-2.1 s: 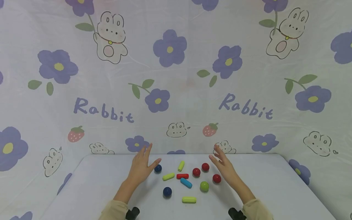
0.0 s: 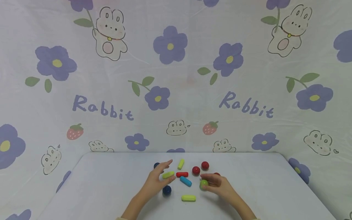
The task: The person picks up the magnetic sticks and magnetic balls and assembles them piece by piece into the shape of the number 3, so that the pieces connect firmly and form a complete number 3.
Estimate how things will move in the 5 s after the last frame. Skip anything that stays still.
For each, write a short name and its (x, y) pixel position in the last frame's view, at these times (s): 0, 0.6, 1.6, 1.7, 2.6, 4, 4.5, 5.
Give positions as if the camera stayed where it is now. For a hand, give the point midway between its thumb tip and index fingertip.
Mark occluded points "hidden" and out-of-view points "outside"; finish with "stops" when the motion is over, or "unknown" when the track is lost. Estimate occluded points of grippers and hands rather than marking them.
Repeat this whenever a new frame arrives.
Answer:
green magnetic ball: (204, 184) (204, 184) (204, 184) (205, 184) (205, 185) (205, 188) (204, 191) (202, 193)
left hand: (177, 163) (185, 169) (190, 182) (191, 184) (190, 189) (188, 187) stops
right hand: (203, 174) (204, 175) (205, 176) (205, 176) (205, 176) (205, 179) (204, 181) (203, 183)

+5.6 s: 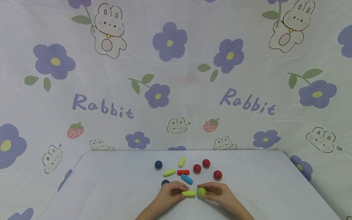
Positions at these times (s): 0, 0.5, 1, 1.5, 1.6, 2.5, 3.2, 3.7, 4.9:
left hand: (189, 185) (189, 184) (189, 184) (189, 184) (189, 185) (189, 184) (183, 174) (176, 169) (175, 175)

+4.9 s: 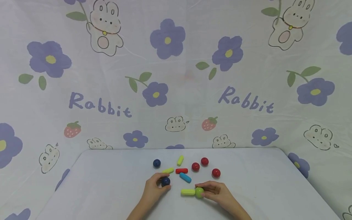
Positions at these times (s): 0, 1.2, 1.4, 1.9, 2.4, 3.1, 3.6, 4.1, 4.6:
dark blue magnetic ball: (166, 182) (173, 186) (174, 188) (176, 191) stops
left hand: (174, 174) (180, 179) (181, 180) (183, 183) (183, 185) (183, 185) (185, 181) (187, 178) (193, 180)

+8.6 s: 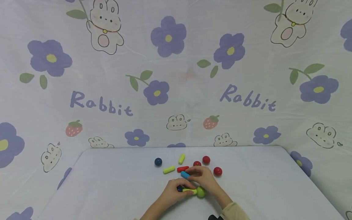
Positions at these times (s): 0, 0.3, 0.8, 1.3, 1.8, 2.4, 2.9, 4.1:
light blue magnetic stick: (186, 175) (188, 176) (192, 177) (196, 178) stops
right hand: (189, 168) (191, 168) (196, 168) (200, 169) stops

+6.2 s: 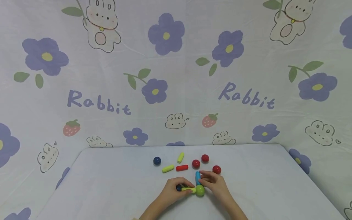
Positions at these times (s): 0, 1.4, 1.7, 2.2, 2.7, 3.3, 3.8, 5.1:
right hand: (201, 169) (203, 165) (202, 159) (198, 157) (197, 157) (198, 158) (199, 160) (199, 161)

